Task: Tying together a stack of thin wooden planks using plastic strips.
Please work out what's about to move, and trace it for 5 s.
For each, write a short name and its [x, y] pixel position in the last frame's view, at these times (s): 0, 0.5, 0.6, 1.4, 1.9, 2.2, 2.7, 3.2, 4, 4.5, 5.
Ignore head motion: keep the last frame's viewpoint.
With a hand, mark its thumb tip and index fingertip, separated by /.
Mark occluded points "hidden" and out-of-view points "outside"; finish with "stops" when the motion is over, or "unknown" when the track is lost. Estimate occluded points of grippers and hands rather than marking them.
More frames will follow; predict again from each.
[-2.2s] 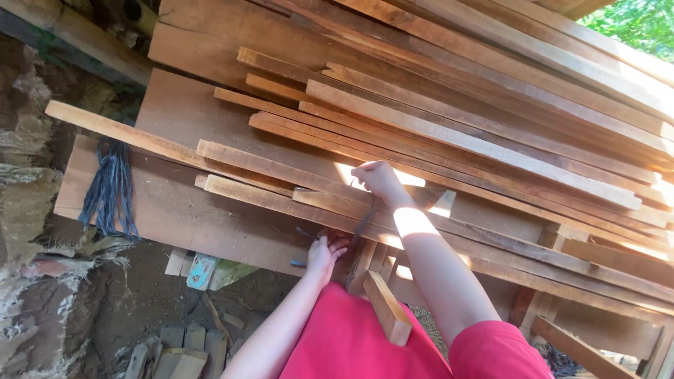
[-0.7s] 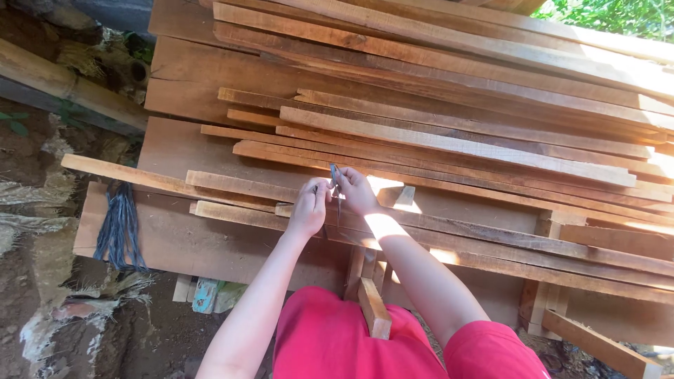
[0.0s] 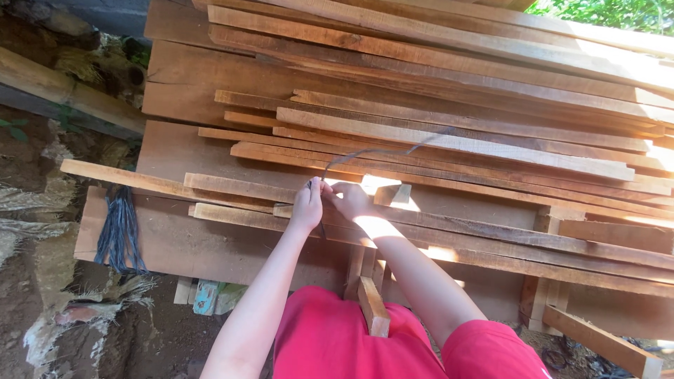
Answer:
black plastic strip: [324, 187] [328, 184] [327, 183] [328, 190] [332, 191] [330, 190] [330, 192] [330, 191] [328, 191] [333, 205] [334, 199]
left hand: [317, 179]/[333, 194] [318, 217]/[328, 243] [321, 189]/[327, 214] [333, 145]/[320, 138] [332, 192]/[325, 188] [331, 180]/[333, 186] [339, 190]/[333, 186] [332, 189]/[330, 188] [330, 188]/[330, 189] [328, 212]/[328, 213] [336, 194]/[334, 198]
right hand: [328, 194]/[327, 192] [328, 190]/[327, 193] [329, 189]/[325, 189] [328, 190]/[327, 196] [333, 187]/[331, 199] [336, 182]/[332, 195] [336, 183]/[332, 195] [335, 191]/[329, 182] [335, 190]/[328, 180] [341, 187]/[336, 195] [341, 185]/[339, 195]

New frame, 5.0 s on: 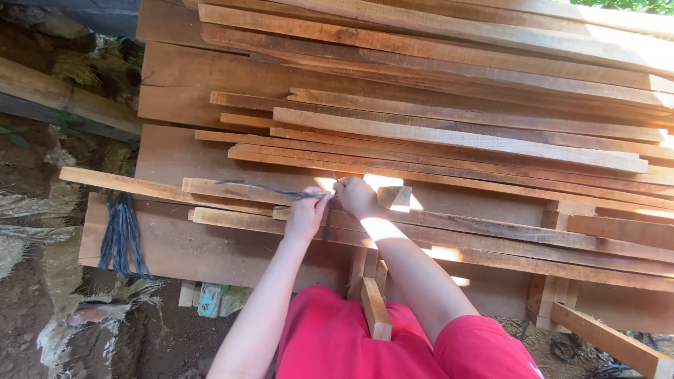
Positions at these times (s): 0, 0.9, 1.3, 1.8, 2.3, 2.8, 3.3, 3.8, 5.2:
black plastic strip: [331, 200] [332, 198] [336, 194] [336, 193] [335, 186] [330, 209] [328, 205] [327, 203] [327, 199]
left hand: [331, 196]/[330, 199] [340, 206]/[330, 216] [342, 204]/[333, 212] [343, 206]/[333, 215] [342, 174]/[337, 194] [339, 216]/[336, 221] [338, 214]/[335, 216] stops
right hand: [338, 185]/[336, 195] [333, 179]/[337, 189] [337, 191]/[339, 203] [343, 191]/[334, 194] [343, 195]/[339, 195] [337, 192]/[337, 198] [328, 185]/[329, 194] [330, 183]/[329, 192] [325, 180]/[321, 188]

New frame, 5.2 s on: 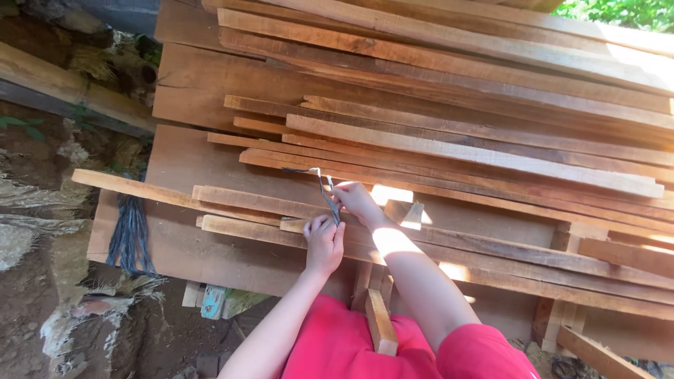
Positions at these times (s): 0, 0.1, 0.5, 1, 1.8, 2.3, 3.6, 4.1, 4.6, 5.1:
black plastic strip: [336, 212] [335, 215] [338, 216] [337, 214] [336, 205] [333, 197] [334, 201] [335, 202] stops
left hand: [344, 224]/[342, 234] [345, 226]/[343, 235] [349, 227]/[344, 238] [348, 227]/[346, 235] [323, 190]/[326, 201] [331, 179]/[328, 191] [333, 199]/[332, 199] [334, 202]/[332, 200] [333, 199]/[332, 198] [328, 183]/[324, 183]
right hand: [334, 192]/[330, 199] [330, 196]/[329, 204] [340, 211]/[339, 207] [336, 197]/[334, 200] [334, 197]/[334, 194] [333, 197]/[329, 203] [338, 202]/[333, 193] [340, 205]/[340, 205] [341, 204]/[341, 200] [349, 227]/[353, 223]

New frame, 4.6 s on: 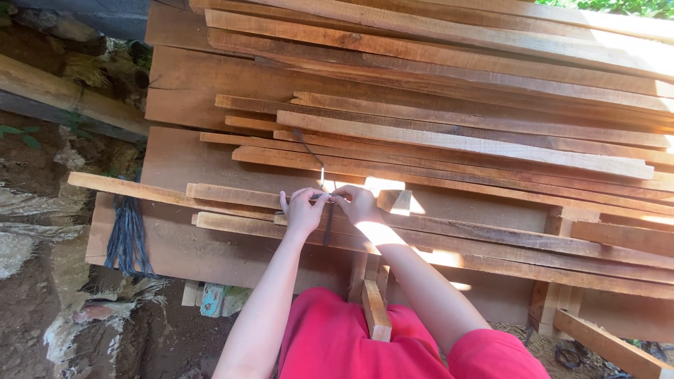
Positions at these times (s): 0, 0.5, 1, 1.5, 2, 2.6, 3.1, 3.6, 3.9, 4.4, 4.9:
left hand: [326, 196]/[324, 195] [320, 180]/[317, 180] [322, 178]/[319, 179] [325, 173]/[321, 174] [332, 200]/[317, 181] [341, 229]/[324, 204] [332, 225]/[320, 200] [178, 273]/[183, 266] [139, 285]/[140, 281] [135, 265]/[127, 259] [145, 260]/[138, 264]
right hand: [333, 200]/[333, 196] [342, 223]/[345, 219] [342, 210]/[346, 214] [343, 216]/[348, 215] [337, 215]/[339, 204] [342, 228]/[341, 211] [340, 229]/[335, 212] [214, 245]/[213, 238] [148, 274]/[153, 268] [134, 256]/[139, 252] [171, 242]/[174, 240]

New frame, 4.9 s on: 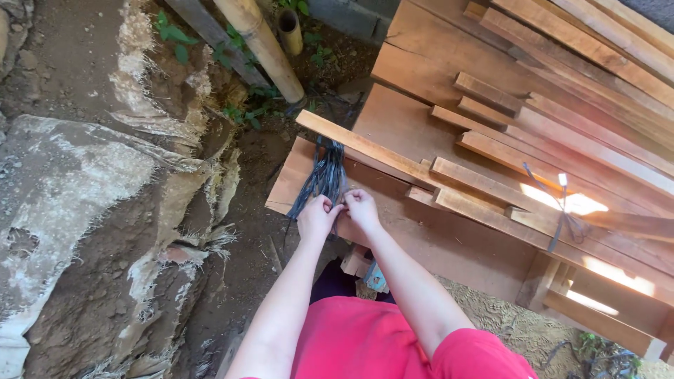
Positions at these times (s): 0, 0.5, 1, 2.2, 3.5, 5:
black plastic strip: [341, 202] [384, 222] [376, 214] [548, 310] outside [619, 343]
left hand: [342, 209]/[330, 209] [335, 202]/[327, 207] [375, 249]/[366, 234] [491, 257]/[498, 256] outside outside/[660, 297]
right hand: [347, 196]/[346, 195] [378, 199]/[373, 200] [376, 199]/[369, 199] [549, 299]/[538, 294] outside [618, 346]/[608, 330]

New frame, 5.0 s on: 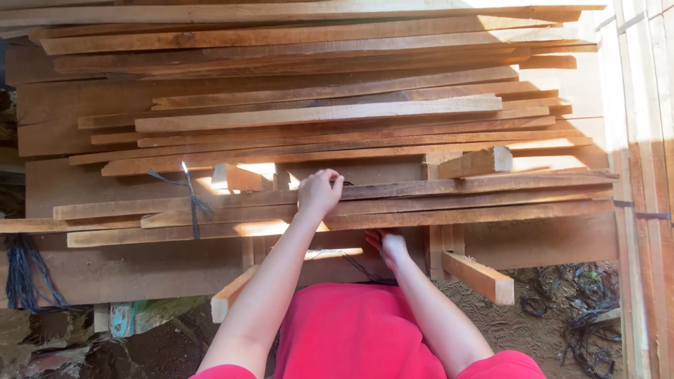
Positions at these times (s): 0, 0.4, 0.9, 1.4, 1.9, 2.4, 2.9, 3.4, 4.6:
black plastic strip: [356, 237] [375, 230] [377, 185] [376, 178] [379, 182] [381, 182] [379, 171] [383, 196] [389, 186]
left hand: [339, 179]/[336, 180] [364, 184]/[348, 191] [383, 163]/[378, 177] [379, 171]/[371, 183] [381, 177]/[376, 189] [385, 181]/[386, 186] [383, 165]/[377, 184] [384, 170]/[377, 187] [386, 174]/[389, 189]
right hand: [380, 235]/[381, 223] [377, 223]/[381, 219] [376, 247]/[380, 248] [378, 225]/[377, 247] [384, 225]/[376, 249] [382, 223]/[378, 249] [381, 226]/[385, 245] [397, 253]/[388, 256] [397, 120]/[391, 131]

